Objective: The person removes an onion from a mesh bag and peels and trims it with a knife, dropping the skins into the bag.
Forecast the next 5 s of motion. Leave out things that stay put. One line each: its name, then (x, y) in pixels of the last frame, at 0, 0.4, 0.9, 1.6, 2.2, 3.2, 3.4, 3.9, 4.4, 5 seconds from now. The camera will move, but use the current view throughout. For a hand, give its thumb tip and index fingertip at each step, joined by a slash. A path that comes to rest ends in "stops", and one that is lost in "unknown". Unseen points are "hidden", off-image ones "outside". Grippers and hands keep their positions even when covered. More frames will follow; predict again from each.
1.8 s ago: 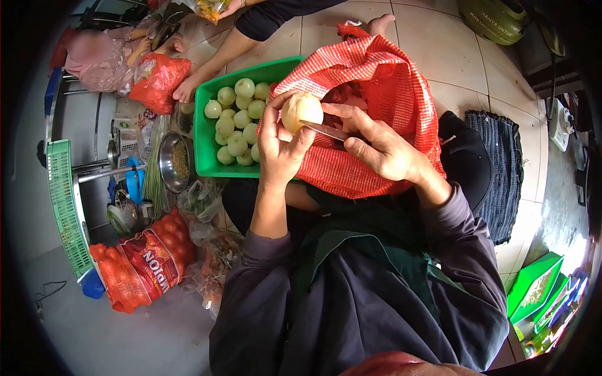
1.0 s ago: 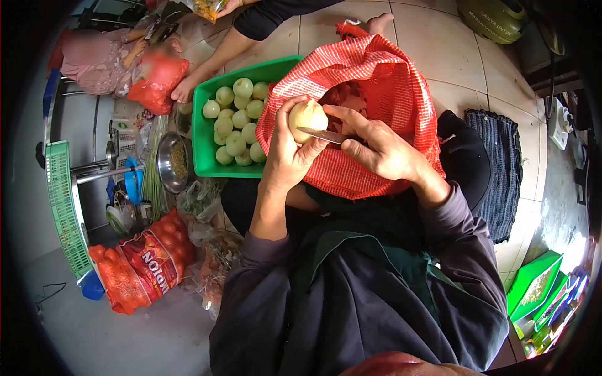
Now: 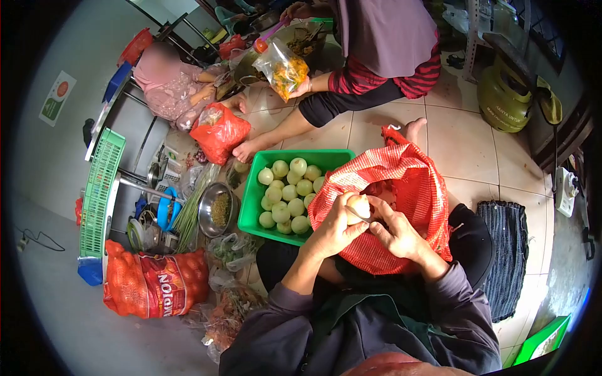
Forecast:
small kitchen knife: (367, 219) (370, 220) (370, 219) (370, 218) (372, 214) (363, 221) (363, 219) (361, 212) (367, 207) (368, 214)
left hand: (366, 224)/(354, 192) (368, 223)/(360, 196) (367, 221)/(359, 194) (356, 219)/(357, 198) (359, 222)/(359, 199) (355, 216)/(339, 188) (358, 217)/(341, 188) (364, 220)/(349, 191) (361, 220)/(354, 198) (334, 207)/(353, 197)

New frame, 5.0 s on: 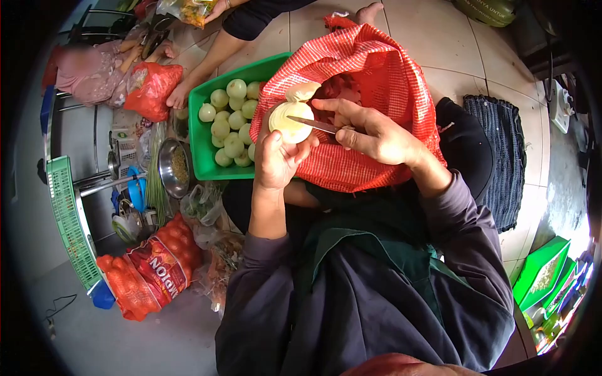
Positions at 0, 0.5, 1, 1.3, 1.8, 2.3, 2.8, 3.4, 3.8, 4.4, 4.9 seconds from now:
pale peeled onion: (292, 122) (294, 127) (302, 127) (305, 130) (303, 135) (308, 142) (291, 123) (287, 118) (289, 120) (226, 135) (226, 135)
small kitchen knife: (322, 126) (318, 132) (316, 123) (317, 124) (314, 124) (313, 125) (324, 110) (311, 133) (310, 126) (352, 95) (368, 60)
left hand: (271, 129)/(297, 107) (273, 128)/(292, 107) (284, 123)/(303, 111) (282, 121)/(308, 112) (278, 122)/(312, 121) (286, 123)/(321, 123) (298, 140)/(274, 109) (301, 136)/(272, 103) (303, 136)/(276, 106) (221, 131)/(190, 127) (294, 119)/(241, 110)
right hand: (338, 137)/(319, 106) (336, 143)/(313, 110) (332, 134)/(316, 108) (330, 134)/(315, 114) (330, 136)/(312, 119) (330, 133)/(315, 123) (341, 123)/(340, 101) (327, 146)/(315, 108) (327, 139)/(310, 113) (346, 113)/(351, 102) (363, 82)/(382, 67)

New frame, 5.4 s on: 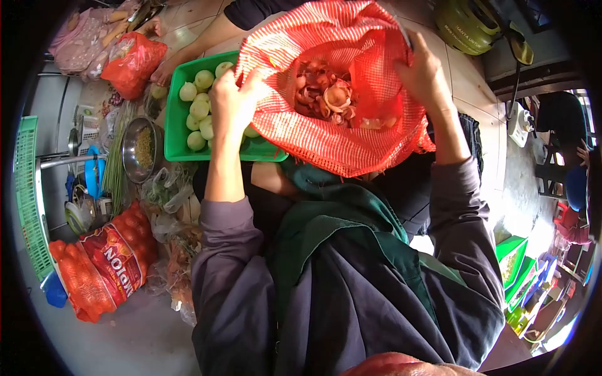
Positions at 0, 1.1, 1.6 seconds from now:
small kitchen knife: (406, 39) (398, 39) (406, 53)
left hand: (262, 70)/(257, 74) (311, 157)/(299, 156) (322, 168)/(325, 155)
right hand: (399, 57)/(403, 29) (391, 65)/(400, 36) (404, 74)/(407, 47)

